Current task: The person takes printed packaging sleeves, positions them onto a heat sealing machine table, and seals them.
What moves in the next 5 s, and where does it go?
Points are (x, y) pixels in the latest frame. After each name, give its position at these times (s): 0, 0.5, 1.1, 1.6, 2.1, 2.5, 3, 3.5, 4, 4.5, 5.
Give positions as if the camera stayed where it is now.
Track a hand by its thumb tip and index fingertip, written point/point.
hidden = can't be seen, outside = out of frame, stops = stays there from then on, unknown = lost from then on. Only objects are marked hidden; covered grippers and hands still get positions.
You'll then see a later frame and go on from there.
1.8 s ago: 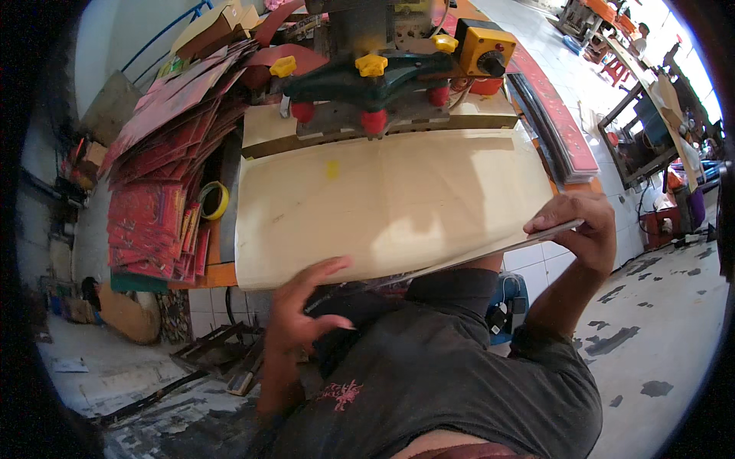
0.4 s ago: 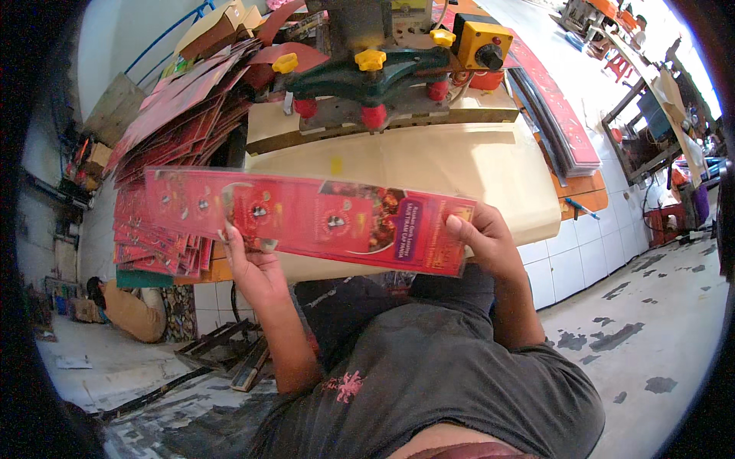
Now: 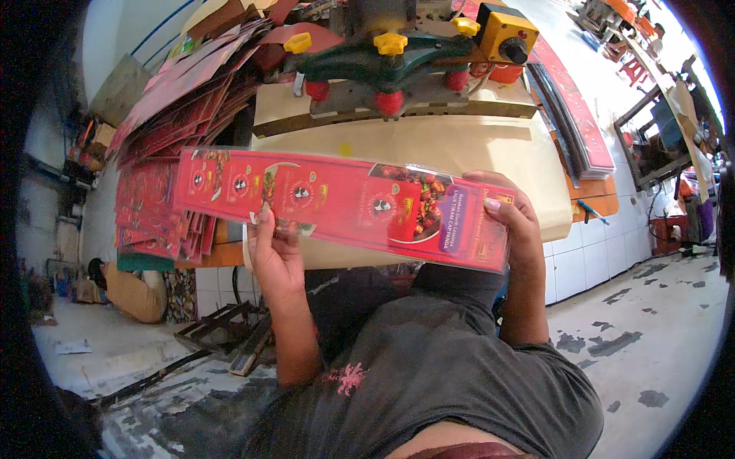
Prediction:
long red printed packaging sleeve: (322, 203) (326, 203) (390, 232) (402, 252) (403, 251) (382, 192) (391, 183) (390, 171) (391, 146) stops
left hand: (262, 211)/(258, 204) (282, 213)/(280, 201) (194, 231)/(199, 216) (217, 227)/(228, 216) (222, 230)/(232, 230) (214, 203)/(228, 203) (238, 209)/(238, 205) (256, 181)/(248, 169) (269, 155)/(262, 154) (267, 158)/(260, 156) (272, 155)/(267, 152)
right hand: (494, 201)/(472, 178) (505, 209)/(492, 202) (578, 206)/(568, 202) (581, 194)/(569, 190) (569, 205)/(562, 203) (557, 168)/(554, 170) (539, 174)/(536, 177) (525, 166)/(524, 155) (522, 142)/(521, 136) stops

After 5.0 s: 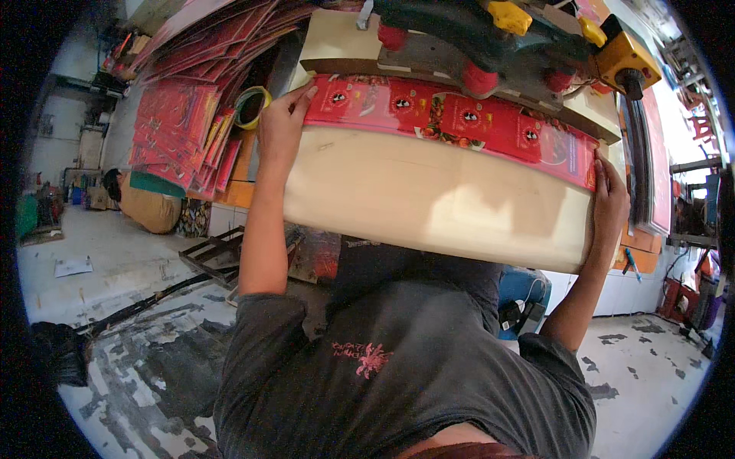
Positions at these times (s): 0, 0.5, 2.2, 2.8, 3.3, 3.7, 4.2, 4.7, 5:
right hand: (599, 162)/(600, 152) (602, 165)/(602, 155) (601, 175)/(600, 164) (598, 176)/(598, 165) (598, 177)/(597, 165) (599, 177)/(598, 165) (597, 173)/(599, 158) (593, 162)/(595, 150) (594, 162)/(595, 153)

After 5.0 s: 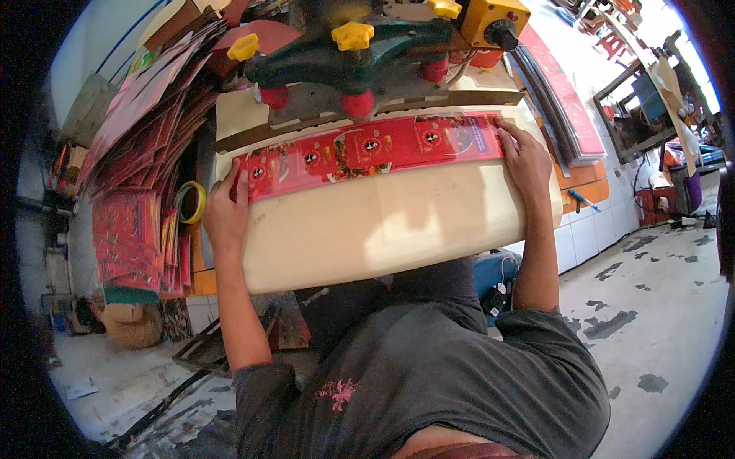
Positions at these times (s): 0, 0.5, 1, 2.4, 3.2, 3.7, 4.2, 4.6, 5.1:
long red printed packaging sleeve: (367, 149) (367, 149) (368, 155) (358, 173) (363, 168) (371, 163) (372, 173) (363, 165) (359, 160)
left hand: (244, 175)/(236, 161) (244, 175)/(234, 165) (238, 179)/(232, 173) (221, 190)/(218, 185) (240, 182)/(224, 188) (250, 186)/(231, 189) (252, 192)/(233, 191) (247, 196)/(231, 187) (242, 193)/(231, 182)
right hand: (503, 133)/(502, 124) (507, 130)/(507, 118) (515, 134)/(512, 121) (508, 144)/(508, 125) (535, 139)/(525, 134) (283, 192)/(270, 173) (237, 169)/(237, 161) (231, 172)/(233, 164) (221, 136)/(230, 123)

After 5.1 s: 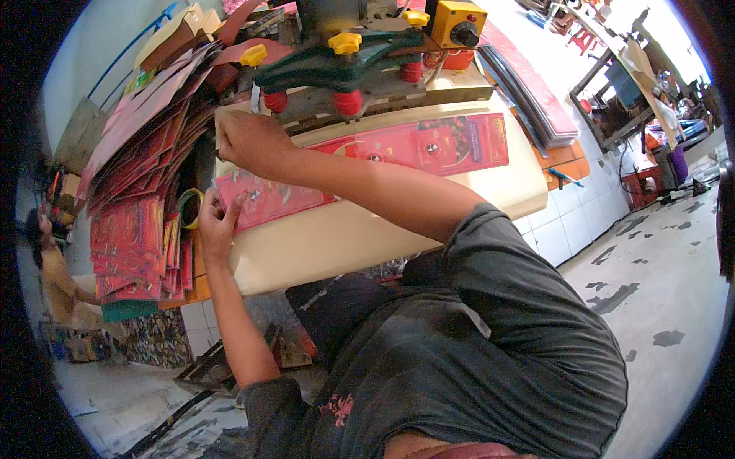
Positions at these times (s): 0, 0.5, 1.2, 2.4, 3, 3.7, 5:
long red printed packaging sleeve: (350, 161) (354, 173) (367, 167) (351, 165) (352, 164) (352, 164) (354, 175)
thin clear plastic trim strip: (218, 164) (298, 163) (530, 130) (479, 119) (505, 146) (464, 126) (559, 132)
left hand: (242, 195)/(231, 187) (238, 196)/(230, 187) (241, 195)/(231, 184) (236, 195)/(231, 187) (229, 198)/(225, 191) stops
right hand: (223, 141)/(231, 129) (324, 185)/(320, 175) (559, 124)/(559, 118) (522, 101)/(510, 104) (574, 115)/(564, 108) (427, 143)/(445, 143) (612, 128)/(608, 138)

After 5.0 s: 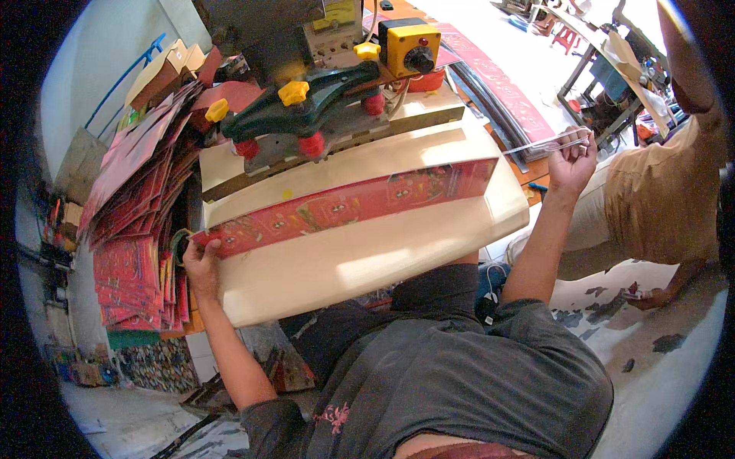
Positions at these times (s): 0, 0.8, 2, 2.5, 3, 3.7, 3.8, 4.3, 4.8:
thin clear plastic trim strip: (537, 143) (389, 305) hidden hidden hidden hidden hidden hidden hidden
left hand: (217, 239)/(212, 233) (217, 237)/(214, 228) (199, 233)/(205, 228) (193, 232)/(202, 235) (193, 231)/(200, 232) (201, 227)/(200, 220) (200, 229)/(199, 224) (195, 231)/(198, 230) (197, 229)/(204, 239)
right hand: (593, 132)/(589, 143) (437, 328)/(431, 314) (467, 151)/(462, 159) (477, 153)/(466, 158) (472, 153)/(464, 163) (464, 154)/(467, 172) (466, 155)/(467, 171) (471, 153)/(469, 171) (478, 152)/(469, 167)

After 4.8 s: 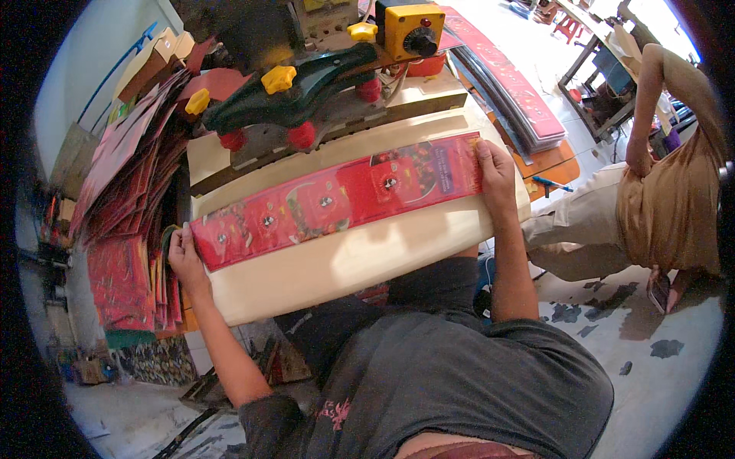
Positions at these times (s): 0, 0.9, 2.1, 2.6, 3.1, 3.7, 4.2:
left hand: (186, 225)/(194, 236) (171, 233)/(184, 235) (179, 226)/(190, 237) stops

